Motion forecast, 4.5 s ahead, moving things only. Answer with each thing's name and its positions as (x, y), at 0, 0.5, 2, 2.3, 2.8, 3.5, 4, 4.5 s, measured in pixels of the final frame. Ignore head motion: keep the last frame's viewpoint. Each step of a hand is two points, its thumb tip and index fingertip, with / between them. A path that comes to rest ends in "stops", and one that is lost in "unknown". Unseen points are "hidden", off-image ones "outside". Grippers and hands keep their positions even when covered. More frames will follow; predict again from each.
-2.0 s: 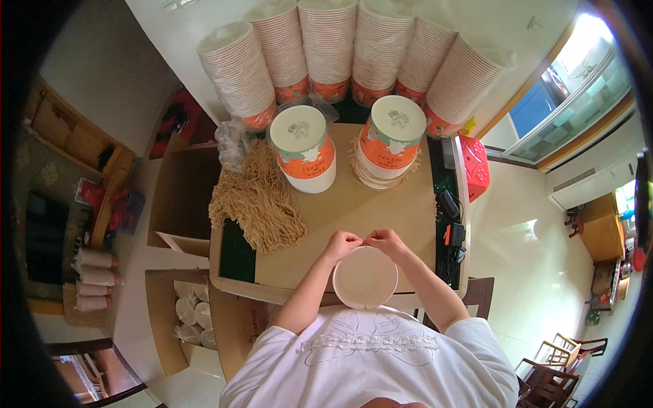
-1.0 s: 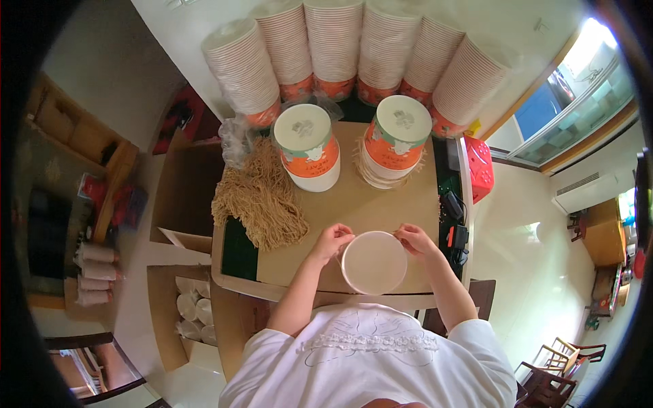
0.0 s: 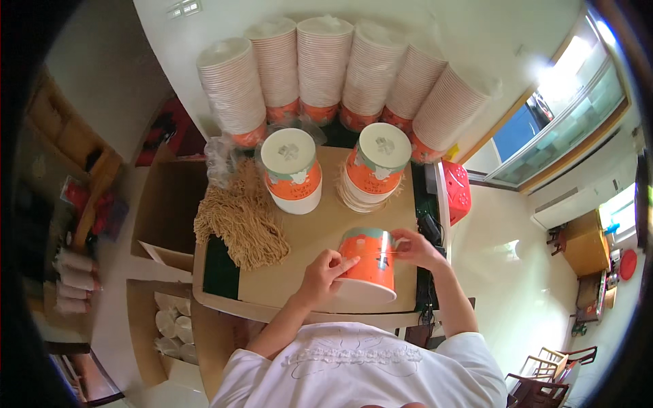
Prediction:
orange paper bucket: (366, 265) (417, 151) (379, 155) stops
orange paper bucket: (291, 163) (291, 163) (291, 163) (291, 163) (291, 163) (296, 166) (295, 165) (280, 150)
left hand: (342, 277)/(356, 258) (338, 270)/(338, 252) (323, 264)/(323, 251) (322, 263)/(323, 251) (319, 263)/(319, 253) (266, 193)/(262, 192) (268, 189)/(270, 191) (253, 172)/(256, 170)
right hand: (397, 258)/(391, 238) (462, 179)/(468, 165) (415, 173)/(411, 160) (415, 176)/(410, 161) (412, 184)/(408, 162) (326, 191)/(325, 184) (327, 183)/(325, 187) (330, 156)/(326, 159)

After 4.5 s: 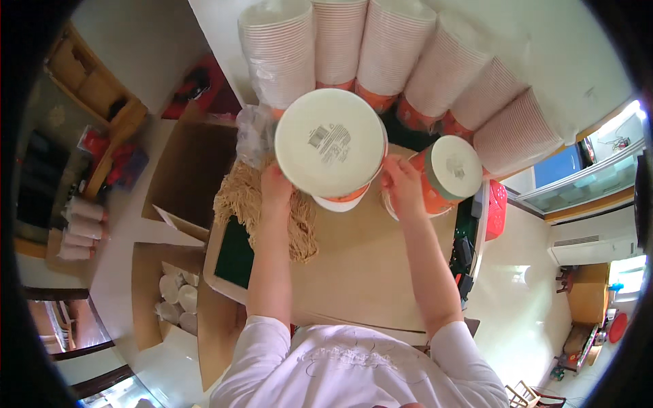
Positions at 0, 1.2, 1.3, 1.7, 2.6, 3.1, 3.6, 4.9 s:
orange paper bucket: (331, 144) (385, 268) (391, 266) stops
piece of tan twine: hidden hidden hidden (342, 287) (380, 297) (380, 297) (384, 297) (375, 296)
left hand: (292, 162)/(296, 160) (317, 298)/(315, 296) (339, 326)/(337, 323) (372, 300)/(373, 297) (374, 296)/(373, 297) (374, 294)/(374, 296) (377, 298)/(381, 292) (372, 290)/(368, 300)
right hand: (388, 164)/(383, 165) (394, 303)/(393, 296) (381, 308)/(380, 302) (370, 301)/(370, 283) (385, 304)/(388, 301) (383, 300)/(384, 298) (385, 298)/(382, 301) (378, 299)/(379, 298)

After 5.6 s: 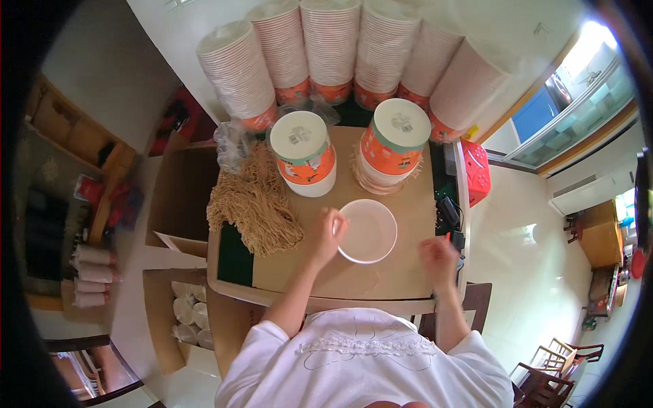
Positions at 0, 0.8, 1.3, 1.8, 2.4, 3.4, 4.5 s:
orange paper bucket: (366, 231) (369, 243) (373, 275) (373, 275) (375, 275) (377, 269) (377, 287)
piece of tan twine: (375, 279) (364, 251) (346, 267) (344, 270) (345, 271) (336, 274) (350, 258)
left hand: (349, 224)/(343, 220) (341, 248)/(340, 229) (334, 271)/(337, 263) (334, 279)/(337, 269) (339, 277)/(341, 269) (329, 269)/(336, 269) (349, 260)/(350, 256)
right hand: (428, 248)/(428, 246) (365, 252)/(367, 250) (351, 270)/(351, 268) (348, 274)/(349, 272) (349, 272)/(349, 271) (329, 296)/(325, 289) (354, 258)/(356, 257)

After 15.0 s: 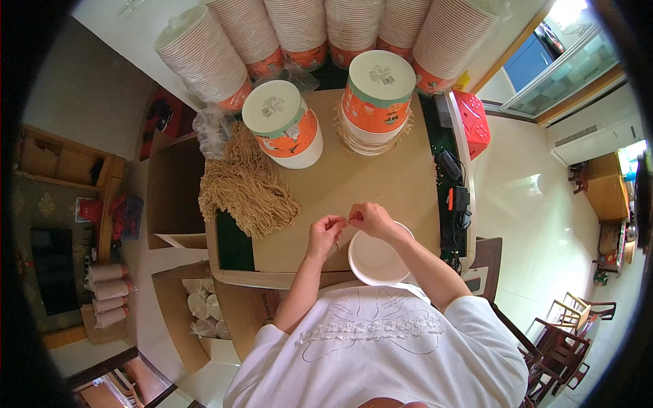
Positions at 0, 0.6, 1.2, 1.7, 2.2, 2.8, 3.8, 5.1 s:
piece of tan twine: (344, 225) (344, 225) (345, 221) (345, 221) (346, 221) (345, 222) (345, 214) (346, 211)
left hand: (341, 222)/(343, 219) (342, 223)/(344, 220) (346, 221)/(346, 219) (344, 221)/(344, 218) (344, 220)/(343, 218) (341, 218)/(344, 217) (342, 206)/(343, 207) (343, 208)/(345, 209)
right hand: (352, 222)/(354, 219) (352, 221)/(353, 220) (353, 220)/(353, 218) (352, 221)/(353, 219) (352, 222)/(354, 220) (352, 221)/(354, 220) (357, 212)/(359, 212) (354, 208)/(355, 208)

